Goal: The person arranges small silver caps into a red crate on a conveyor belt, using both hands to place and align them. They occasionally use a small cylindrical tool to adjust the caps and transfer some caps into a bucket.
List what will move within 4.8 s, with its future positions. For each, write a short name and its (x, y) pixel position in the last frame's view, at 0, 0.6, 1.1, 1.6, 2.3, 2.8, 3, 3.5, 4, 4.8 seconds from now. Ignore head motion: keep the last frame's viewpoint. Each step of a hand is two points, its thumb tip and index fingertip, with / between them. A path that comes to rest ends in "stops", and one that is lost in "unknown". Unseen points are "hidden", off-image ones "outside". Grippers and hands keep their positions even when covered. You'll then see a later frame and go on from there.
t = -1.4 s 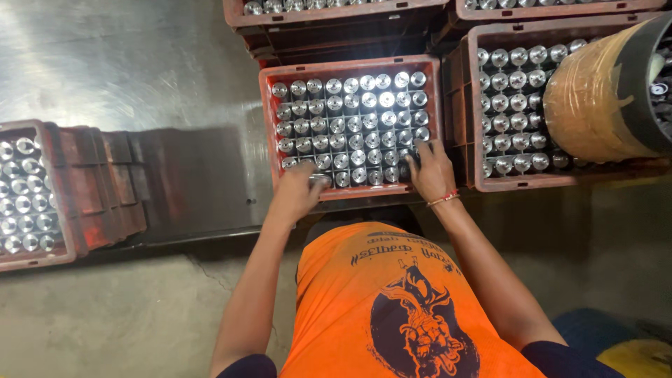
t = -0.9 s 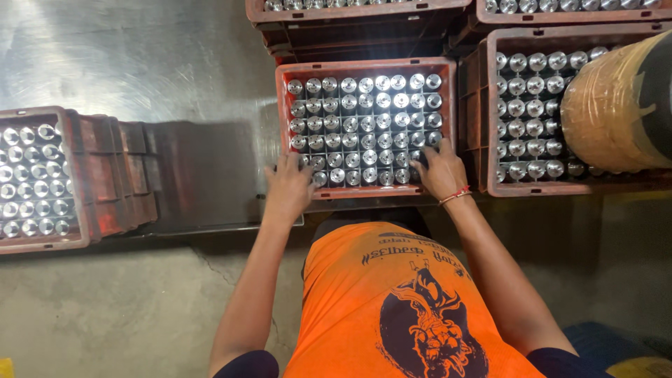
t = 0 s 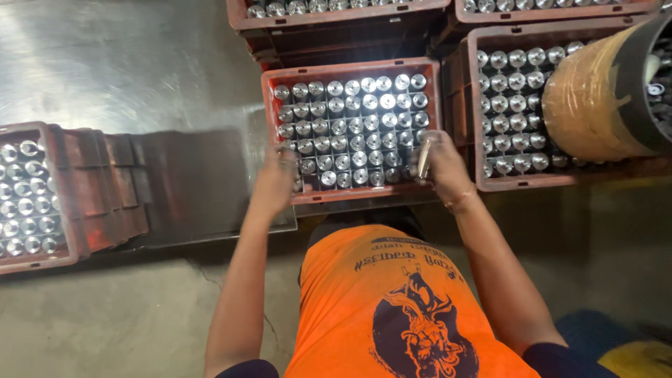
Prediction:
silver metal cylinder: (424, 159) (414, 170) (414, 176) (415, 172) hidden hidden hidden hidden hidden hidden
silver metal cylinder: (287, 161) (294, 182) (289, 185) (293, 175) (289, 166) (289, 166) (289, 166) (289, 166) (289, 166) hidden
silver metal cylinder: (405, 138) (405, 138) (405, 138) (405, 138) (405, 138) (429, 167) (429, 190) (405, 144) (438, 152) hidden
silver metal cylinder: (386, 101) (386, 101) (386, 101) (386, 101) (386, 101) (384, 101) (382, 101) (380, 101) (401, 110) hidden
left hand: (294, 159)/(287, 155) (301, 190)/(291, 176) (285, 188)/(280, 174) (302, 181)/(290, 171) (343, 161)/(340, 148) (401, 123)/(406, 113) (400, 129)/(403, 115) (383, 85)/(379, 84) (404, 125)/(407, 114) (409, 84)/(415, 76)
right hand: (425, 142)/(422, 137) (407, 175)/(417, 167) (426, 172)/(427, 166) (409, 173)/(419, 160) (400, 139)/(408, 135) (453, 161)/(442, 158) (438, 162)/(419, 168) (404, 152)/(407, 142) (420, 164)/(428, 154) (475, 142)/(487, 135)

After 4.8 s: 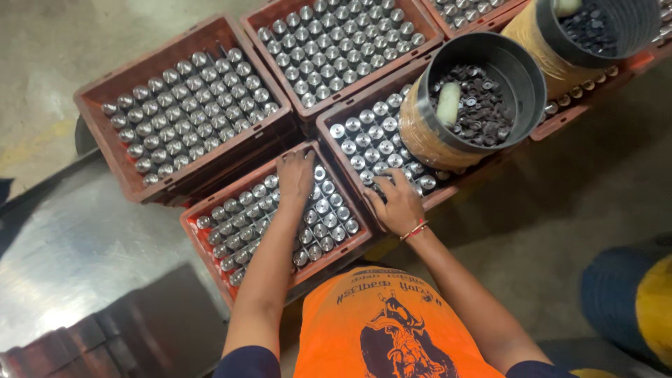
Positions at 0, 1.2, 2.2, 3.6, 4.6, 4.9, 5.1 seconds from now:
silver metal cylinder: hidden hidden hidden (325, 187) (325, 191) (309, 196) (325, 199)
left hand: (308, 160)/(311, 152) (318, 172)/(319, 163) (316, 172)/(312, 161) (322, 190)/(331, 177) (336, 200)/(330, 192) (310, 180)/(308, 178) (330, 204)/(317, 185)
right hand: (367, 191)/(374, 181) (342, 225)/(341, 218) (330, 191)/(332, 191) (348, 216)/(349, 214) (346, 238)/(346, 221) (347, 222)/(344, 210) (353, 227)/(349, 217)

